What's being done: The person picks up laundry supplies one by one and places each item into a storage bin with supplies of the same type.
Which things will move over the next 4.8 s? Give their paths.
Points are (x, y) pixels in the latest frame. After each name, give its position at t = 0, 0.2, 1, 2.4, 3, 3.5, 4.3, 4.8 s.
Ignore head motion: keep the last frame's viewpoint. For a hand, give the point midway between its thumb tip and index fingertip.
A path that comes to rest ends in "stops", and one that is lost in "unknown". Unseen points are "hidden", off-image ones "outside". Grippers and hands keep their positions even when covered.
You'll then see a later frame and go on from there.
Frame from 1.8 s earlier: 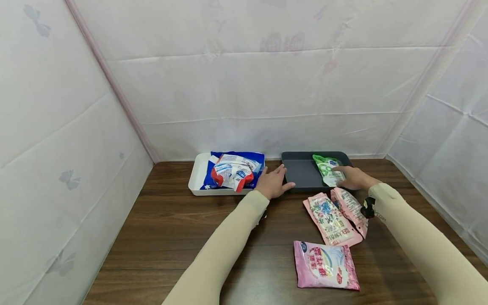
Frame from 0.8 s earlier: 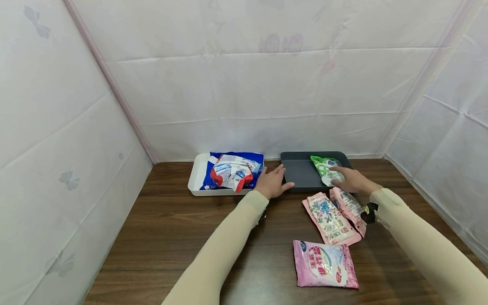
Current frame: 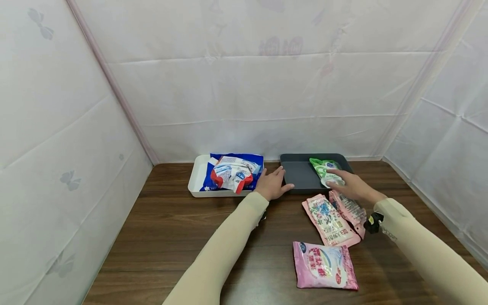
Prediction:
right hand: (322, 177) (321, 179) (321, 187) (328, 199) stops

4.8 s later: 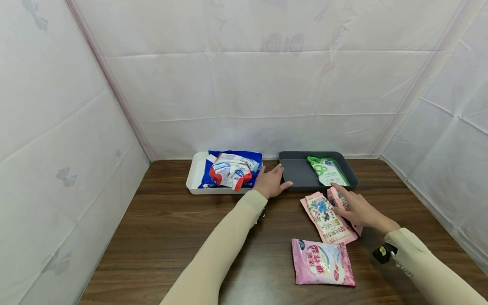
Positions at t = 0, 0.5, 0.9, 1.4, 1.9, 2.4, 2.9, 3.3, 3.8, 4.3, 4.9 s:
pale pink floral pouch: (345, 208) (345, 208) (345, 208) (345, 209) (346, 209) (350, 209) (354, 209) (356, 207) (359, 206) (363, 202) (365, 197)
right hand: (327, 196) (327, 197) (327, 196) (328, 197) (331, 196) (334, 196) (338, 196) (340, 195) (346, 194) (348, 191) (349, 187)

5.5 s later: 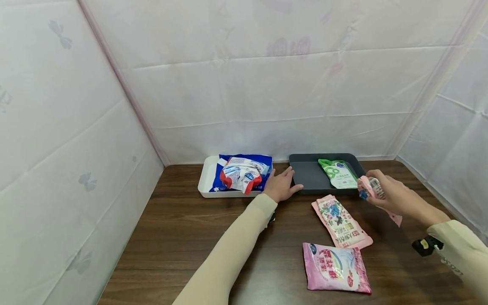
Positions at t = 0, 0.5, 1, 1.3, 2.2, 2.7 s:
pale pink floral pouch: (378, 197) (378, 195) (376, 192) (375, 188) (368, 177) (363, 174)
right hand: (361, 187) (361, 185) (360, 183) (359, 180) (353, 171) (349, 168)

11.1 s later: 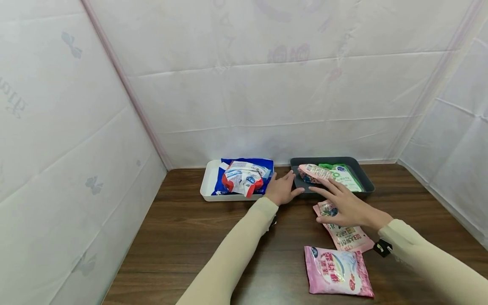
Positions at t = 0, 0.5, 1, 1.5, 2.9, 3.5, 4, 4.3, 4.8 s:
bright pink laundry powder bag: (338, 272) (338, 272) (338, 272) (338, 272) (337, 270) (338, 267) (338, 266) (339, 266) (340, 263)
right hand: (309, 204) (309, 221) (306, 239) (307, 256) (313, 271) (312, 269) stops

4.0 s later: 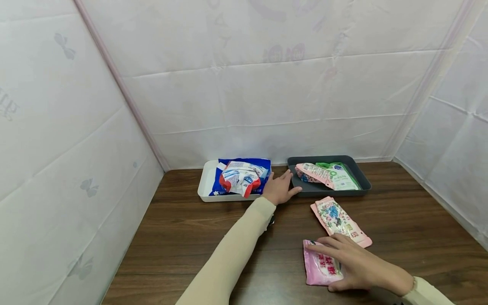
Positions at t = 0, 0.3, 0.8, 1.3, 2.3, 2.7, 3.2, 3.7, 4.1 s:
bright pink laundry powder bag: (336, 264) (337, 264) (338, 261) (341, 254) (346, 233) (350, 226) (354, 215) (357, 205) (358, 196)
right hand: (310, 268) (309, 266) (312, 265) (317, 258) (326, 236) (330, 230) (335, 218) (338, 208) (341, 198)

